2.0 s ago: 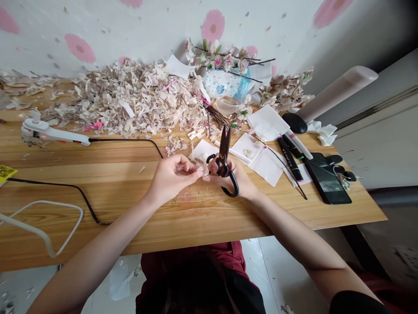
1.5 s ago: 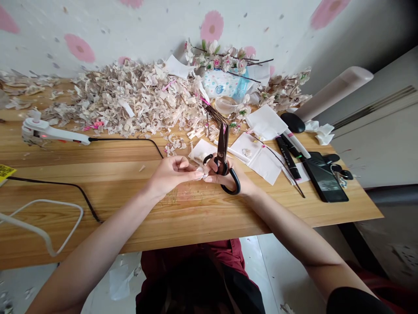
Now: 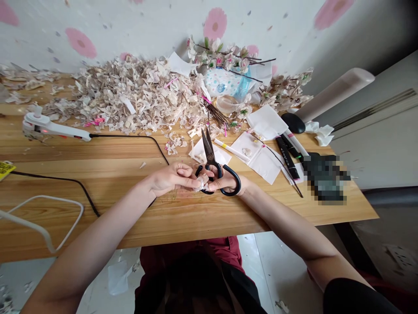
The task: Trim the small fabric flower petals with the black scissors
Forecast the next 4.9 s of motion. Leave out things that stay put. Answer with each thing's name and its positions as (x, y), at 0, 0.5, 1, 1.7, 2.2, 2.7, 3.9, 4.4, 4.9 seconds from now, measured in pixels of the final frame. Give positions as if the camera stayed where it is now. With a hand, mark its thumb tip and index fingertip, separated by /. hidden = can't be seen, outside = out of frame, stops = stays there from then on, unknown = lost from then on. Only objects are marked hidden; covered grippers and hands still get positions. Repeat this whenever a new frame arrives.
black scissors: (212, 164) (212, 162) (212, 163) (215, 163) (219, 156) (222, 152) (227, 152) (231, 151) (235, 147)
small pale fabric flower: (202, 181) (202, 180) (200, 180) (193, 174) (178, 143) hidden hidden hidden hidden
left hand: (204, 187)/(178, 175) (202, 185)/(176, 174) (201, 184)/(176, 173) (193, 177)/(173, 169) (174, 148)/(178, 147) (203, 167)/(200, 170) (179, 147)/(185, 150) (188, 122)/(184, 123) (208, 144)/(204, 145)
right hand: (208, 191)/(212, 177) (207, 188)/(211, 175) (207, 188)/(211, 175) (212, 191)/(216, 176) (203, 174)/(211, 169) (205, 166)/(214, 165) (214, 153)/(217, 157) (218, 154)/(219, 157) (216, 154)/(221, 155)

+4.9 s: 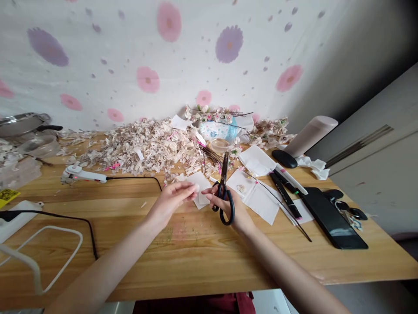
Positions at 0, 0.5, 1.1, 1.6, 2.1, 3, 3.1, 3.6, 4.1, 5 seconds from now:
black scissors: (222, 188) (218, 191) (204, 208) (199, 220) stops
small white fabric petal: (197, 188) (202, 202) (182, 188) (185, 194) (190, 196) (189, 195) (189, 194) (186, 192) stops
left hand: (198, 186)/(198, 186) (204, 203)/(202, 203) (184, 188)/(183, 192) (184, 193)/(184, 197) (189, 196)/(189, 200) (187, 194)/(188, 200) (187, 194)/(188, 200) (185, 191)/(186, 196) (185, 193)/(184, 194) (186, 194)/(185, 193)
right hand: (205, 195)/(212, 195) (203, 204)/(211, 201) (204, 216)/(202, 224) (194, 232)/(197, 236) unknown

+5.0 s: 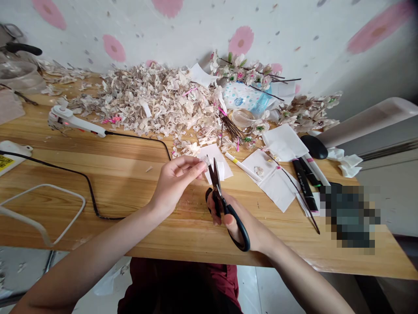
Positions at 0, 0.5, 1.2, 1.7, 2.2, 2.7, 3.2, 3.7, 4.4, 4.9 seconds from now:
small white fabric petal: (206, 161) (209, 165) (202, 161) (205, 160) (200, 159) (203, 166) (199, 174) (196, 176) (196, 174) (194, 169)
left hand: (207, 165)/(203, 164) (210, 168)/(206, 165) (202, 159)/(200, 161) (206, 164)/(201, 163) (201, 157)/(200, 160) (204, 165)/(201, 168) (202, 174)/(200, 178) (199, 177)/(196, 179) (197, 174)/(195, 178) (197, 175)/(193, 176)
right hand: (229, 221)/(214, 215) (225, 213)/(211, 211) (221, 212)/(221, 214) (222, 210)/(222, 213) (221, 214)/(220, 216) (237, 222)/(219, 221) (229, 222)/(220, 221) (223, 221)/(223, 221) (218, 219)/(225, 220) (212, 211)/(225, 214)

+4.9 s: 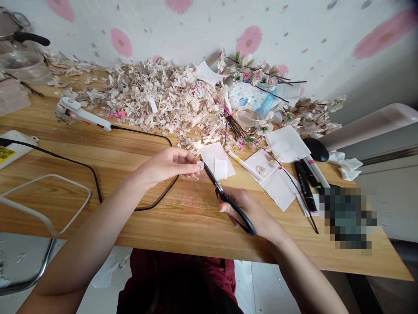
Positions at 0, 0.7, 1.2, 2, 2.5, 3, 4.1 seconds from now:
black scissors: (222, 193) (230, 182) (234, 178) (220, 188) stops
small white fabric petal: (201, 165) (213, 190) (217, 182) (210, 162) (212, 165) (210, 165) (203, 157)
left hand: (204, 171)/(199, 171) (216, 195)/(209, 196) (219, 191)/(213, 187) (212, 161)/(205, 164) (217, 168)/(208, 168) (214, 166)/(209, 167) (207, 155)/(203, 160)
right hand: (218, 206)/(228, 210) (213, 190)/(216, 193) (217, 184)/(219, 187) (226, 205)/(210, 204) (226, 207)/(212, 209) (226, 207)/(217, 212) (222, 208)/(224, 213)

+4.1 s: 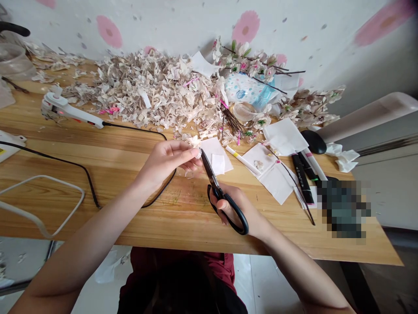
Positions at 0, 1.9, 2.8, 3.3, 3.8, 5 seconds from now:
small white fabric petal: (199, 153) (202, 154) (207, 162) (203, 165) (203, 167) (200, 168)
left hand: (202, 151)/(199, 155) (204, 154)/(199, 155) (211, 167)/(203, 166) (207, 169)/(201, 170) (204, 172)/(196, 173) (204, 174)/(194, 177)

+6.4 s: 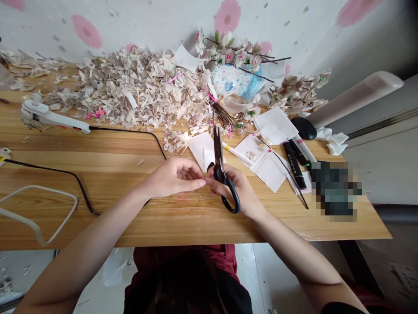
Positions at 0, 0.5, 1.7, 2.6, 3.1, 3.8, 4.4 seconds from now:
black scissors: (219, 169) (225, 168) (207, 183) (205, 184) (222, 164) (225, 159) (274, 145)
small white fabric petal: (205, 179) (203, 170) (198, 159) (194, 162) (203, 174) (205, 173) (199, 168)
left hand: (206, 186)/(202, 183) (204, 173)/(202, 173) (202, 162)/(196, 163) (197, 166)/(191, 168) (204, 178)/(202, 179) (206, 174)/(202, 177) (201, 170)/(198, 175)
right hand: (201, 180)/(208, 182) (228, 172)/(209, 184) (212, 197)/(202, 204) (207, 200)/(207, 207) (204, 175)/(207, 176) (211, 168)/(215, 176) (266, 152)/(267, 155)

